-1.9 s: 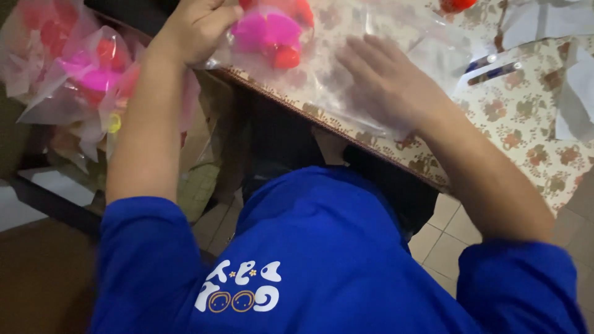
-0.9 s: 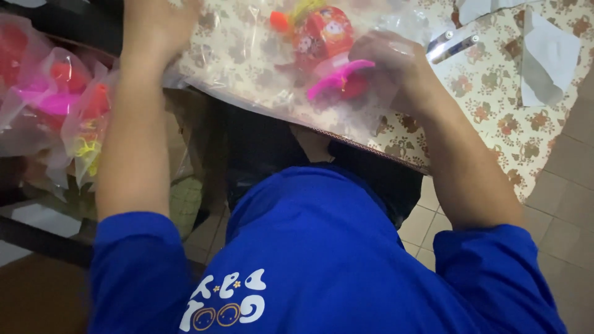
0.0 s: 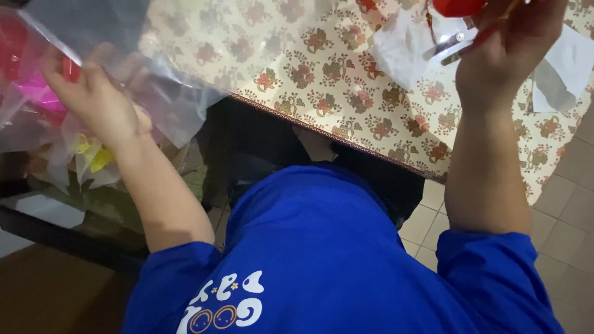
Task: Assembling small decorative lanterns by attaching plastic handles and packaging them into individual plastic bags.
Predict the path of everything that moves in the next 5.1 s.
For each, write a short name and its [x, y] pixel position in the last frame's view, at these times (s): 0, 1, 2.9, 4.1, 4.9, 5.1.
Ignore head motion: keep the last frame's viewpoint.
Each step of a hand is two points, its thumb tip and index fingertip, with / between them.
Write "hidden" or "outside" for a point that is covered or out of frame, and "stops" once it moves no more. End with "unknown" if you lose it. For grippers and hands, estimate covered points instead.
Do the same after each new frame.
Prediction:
clear plastic bag: [172, 51] [225, 62] [211, 65] [174, 85] [215, 45] [215, 45]
red and pink toy lantern: [464, 6] [456, 2] [361, 19] stops
left hand: [89, 67]/[55, 45] [195, 109]/[147, 87] [194, 39]/outside [168, 155]/[194, 161] [191, 153]/[222, 185] [260, 107]/[268, 101]
right hand: [496, 2]/outside [482, 1]/outside [228, 98]/[221, 45] unknown

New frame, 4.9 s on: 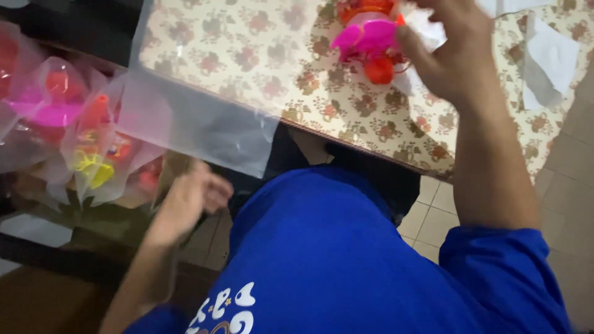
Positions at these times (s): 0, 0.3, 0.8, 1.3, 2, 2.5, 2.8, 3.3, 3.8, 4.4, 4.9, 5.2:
red and pink toy lantern: [368, 26] [368, 26] [374, 33] [368, 26] outside outside outside stops
red plastic handle tube: [401, 23] [412, 39] [412, 26] [398, 36] [419, 10] [409, 34] [416, 41] [400, 49] [400, 57] [407, 52] stops
small red handle cap: hidden hidden hidden hidden [402, 30] [393, 26] [398, 23] [389, 26] [387, 32] [375, 35] stops
left hand: [202, 164]/[231, 194] [281, 116]/[286, 110] [413, 16]/[389, 12] [404, 24]/[383, 17] outside outside [393, 55]/[368, 53] [374, 22]/[382, 13] [378, 40]/[381, 27] [382, 40]/[380, 28] stops
right hand: [397, 22]/outside [393, 34]/[402, 19] [402, 40]/[396, 40] [427, 45]/[393, 15] [425, 5]/[417, 6] [411, 46]/[418, 21] [409, 48]/[410, 28] [412, 37]/[404, 81] [411, 38]/[412, 84] [405, 51]/[405, 36] [405, 51]/[399, 43] [402, 58]/[412, 39]

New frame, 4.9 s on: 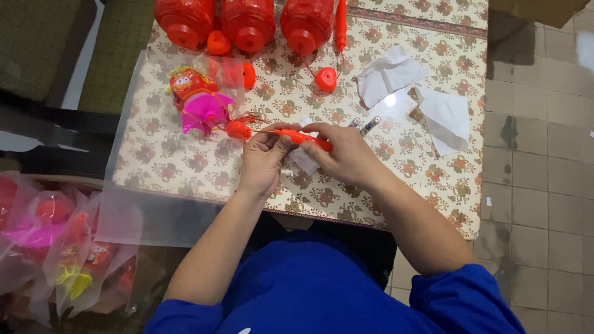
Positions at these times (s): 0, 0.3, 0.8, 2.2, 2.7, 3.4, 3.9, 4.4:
red plastic handle tube: [309, 140] [310, 140] [311, 140] [305, 136] [329, 121] [314, 141] [305, 136] [313, 147]
small red handle cap: [282, 133] [283, 132] [283, 133] [283, 133] [289, 135] [281, 115] stops
blue and silver battery: [355, 122] [355, 122] [355, 122] [355, 122] [355, 122] [355, 122] [350, 126] [332, 139]
left hand: [292, 133]/[291, 123] [291, 132]/[290, 123] [293, 133]/[292, 124] [293, 133]/[292, 122] [290, 130]/[293, 120] [319, 151]/[305, 123] [312, 144]/[308, 127] [320, 153]/[319, 138]
right hand: [303, 140]/[304, 133] [306, 144]/[310, 130] [302, 145]/[307, 126] [304, 140]/[304, 128] [317, 127]/[322, 112] [304, 153]/[314, 127] [340, 131]/[344, 115] [329, 128]/[328, 120]

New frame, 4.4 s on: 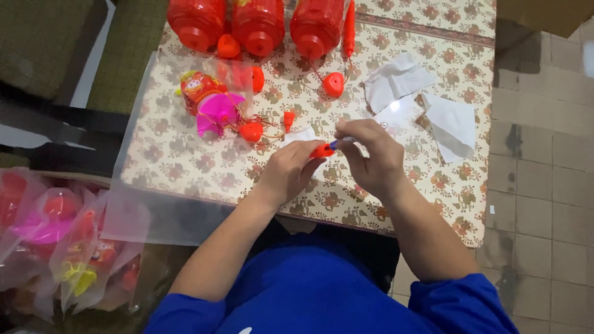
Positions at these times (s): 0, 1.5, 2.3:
blue and silver battery: [381, 126] [380, 129] [346, 143]
right hand: [337, 133]/[336, 125] [377, 132]/[377, 124] [339, 149]/[340, 136]

